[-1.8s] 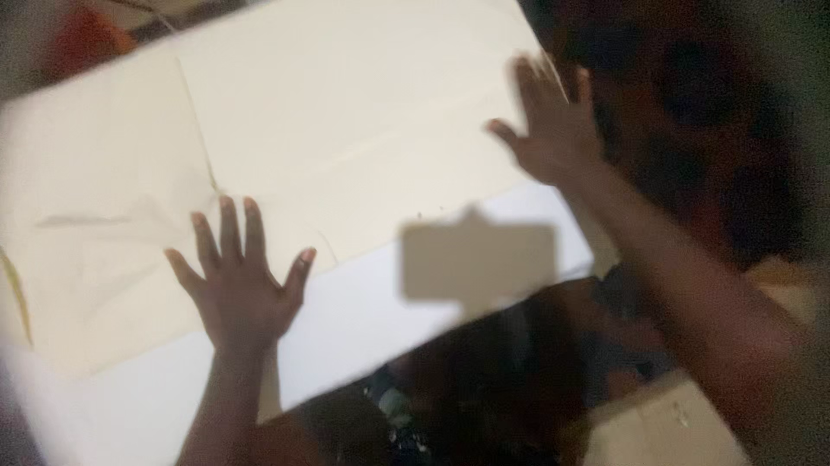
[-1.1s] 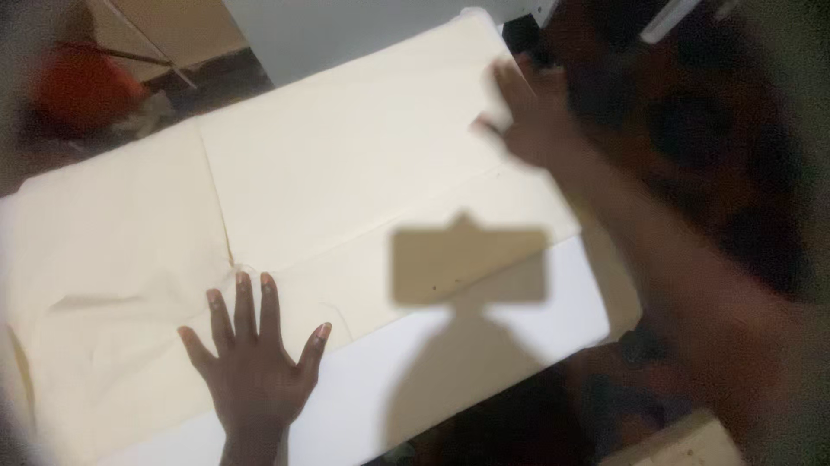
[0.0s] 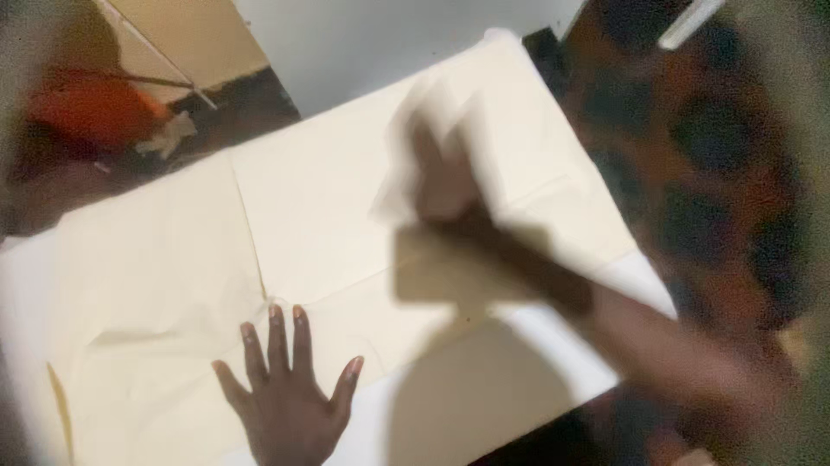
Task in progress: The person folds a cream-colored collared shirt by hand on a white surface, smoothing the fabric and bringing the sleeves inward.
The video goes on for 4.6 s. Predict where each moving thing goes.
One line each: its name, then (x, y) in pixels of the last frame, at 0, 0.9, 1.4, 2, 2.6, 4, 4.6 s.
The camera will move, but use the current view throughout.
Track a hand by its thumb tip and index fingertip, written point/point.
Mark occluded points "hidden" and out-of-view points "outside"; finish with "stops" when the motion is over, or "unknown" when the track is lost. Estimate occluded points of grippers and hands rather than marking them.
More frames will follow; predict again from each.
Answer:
left hand: (356, 361)/(295, 311) (347, 360)/(282, 309) (349, 354)/(286, 299) (329, 341)/(293, 295) (202, 448)/(139, 405) (200, 417)/(114, 382) (308, 332)/(275, 285)
right hand: (381, 179)/(402, 116) (485, 238)/(532, 173) (456, 280)/(469, 202) (324, 341)/(331, 283) (309, 359)/(318, 289) (313, 329)/(329, 257) (305, 354)/(306, 283)

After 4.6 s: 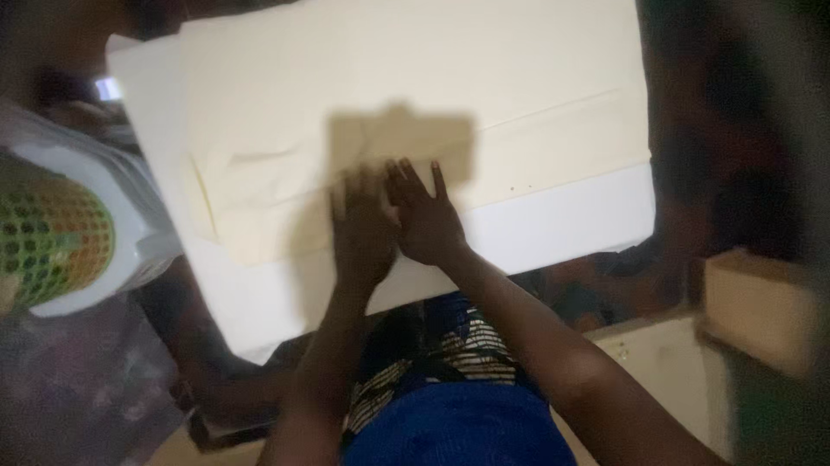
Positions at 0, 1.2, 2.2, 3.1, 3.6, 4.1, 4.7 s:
left hand: (388, 207)/(371, 168) (410, 206)/(393, 167) (410, 207)/(394, 167) (402, 191)/(393, 151) (405, 208)/(393, 167) stops
right hand: (381, 223)/(388, 172) (520, 222)/(558, 168) (589, 125)/(633, 75) (497, 150)/(535, 85) (418, 203)/(442, 134) (538, 132)/(579, 77) (394, 213)/(406, 146)

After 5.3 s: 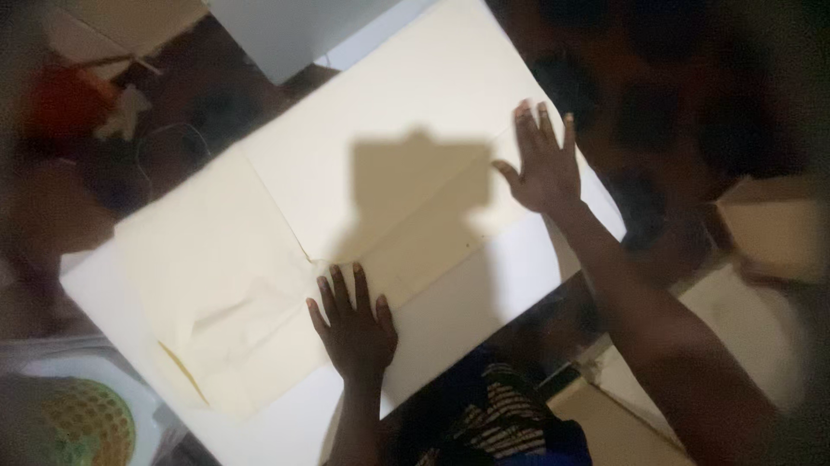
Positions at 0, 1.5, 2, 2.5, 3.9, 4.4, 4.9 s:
cream-colored collared shirt: (348, 214) (348, 214) (348, 214) (335, 218) (332, 232) (332, 227) (325, 248)
left hand: (380, 296)/(355, 266) (389, 293)/(369, 261) (315, 364)/(266, 333) (348, 330)/(322, 338) (323, 348)/(319, 347) (327, 343)/(328, 348) (322, 343)/(318, 339)
right hand: (494, 160)/(522, 107) (377, 292)/(371, 247) (373, 278)/(371, 232) (315, 215)/(327, 203) (275, 232)/(276, 205) (263, 222)/(247, 189) unknown

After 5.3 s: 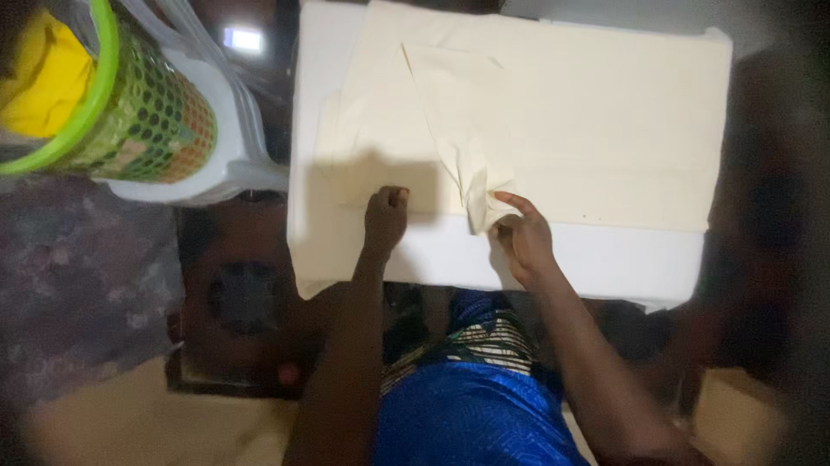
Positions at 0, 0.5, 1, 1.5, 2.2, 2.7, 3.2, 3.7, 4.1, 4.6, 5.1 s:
cream-colored collared shirt: (525, 119) (522, 126) (526, 132) (552, 163) (542, 206) (569, 209) (585, 209) (575, 217) (563, 219) (566, 218) (573, 225)
left hand: (405, 191)/(404, 193) (385, 174)/(397, 172) (410, 185)/(419, 193) (505, 244)/(492, 230) (477, 240)/(471, 236) (489, 245)/(494, 241) (514, 250)/(512, 253) (510, 237)/(481, 255) (511, 237)/(479, 252) (512, 237)/(482, 251) (513, 236)/(505, 243)
right hand: (504, 217)/(498, 192) (561, 208)/(582, 183) (573, 236)/(569, 230) (532, 257)/(525, 250) (502, 252)/(511, 253) (517, 253)/(544, 230) (525, 249)/(524, 243) (523, 242)/(522, 236) stops

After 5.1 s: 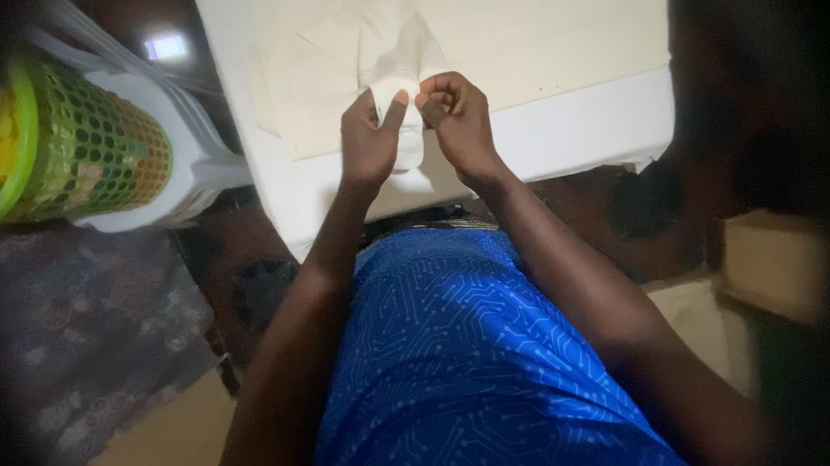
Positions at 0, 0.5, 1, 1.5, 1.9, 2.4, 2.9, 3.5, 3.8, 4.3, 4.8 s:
left hand: (403, 94)/(403, 108) (407, 94)/(384, 124) (410, 97)/(385, 123) (411, 95)/(383, 119) (405, 93)/(377, 120) (410, 99)/(377, 128) (402, 90)/(387, 122) (406, 96)/(383, 129) (405, 96)/(387, 124) (406, 95)/(389, 118) (398, 106)/(363, 68)
right hand: (419, 98)/(420, 92) (422, 97)/(428, 84) (428, 100)/(438, 88) (426, 99)/(433, 88) (422, 100)/(430, 90) (422, 97)/(433, 90) (413, 98)/(415, 98) (422, 99)/(422, 104) (423, 102)/(426, 111) (423, 99)/(422, 102) (412, 132)/(416, 110)

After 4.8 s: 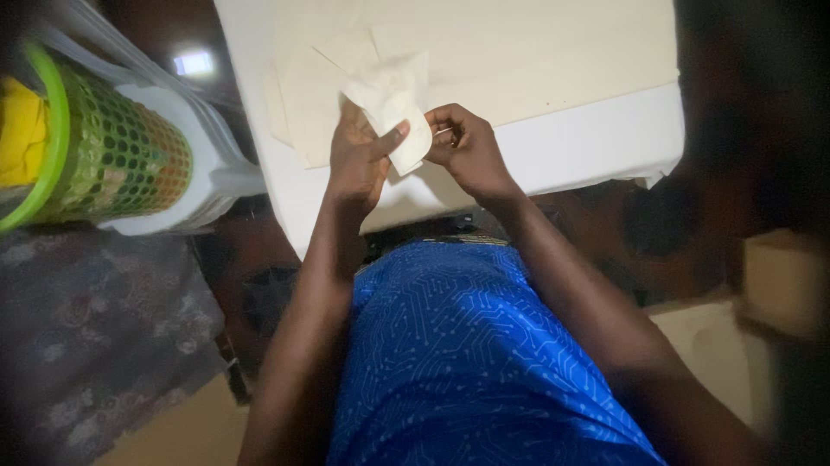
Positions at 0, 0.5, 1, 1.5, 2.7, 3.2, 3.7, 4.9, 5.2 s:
left hand: (402, 123)/(369, 86) (392, 116)/(400, 100) (381, 111)/(383, 90) (414, 125)/(395, 97) (422, 133)/(421, 122) (425, 131)/(418, 120) (426, 133)/(419, 123) (405, 150)/(371, 116) (407, 149)/(376, 108)
right hand: (416, 148)/(420, 126) (418, 139)/(417, 114) (425, 130)/(430, 117) (434, 127)/(433, 123) (436, 135)/(435, 121) (433, 121)/(450, 105) (436, 126)/(449, 110) (433, 134)/(439, 136) (435, 141)/(438, 137)

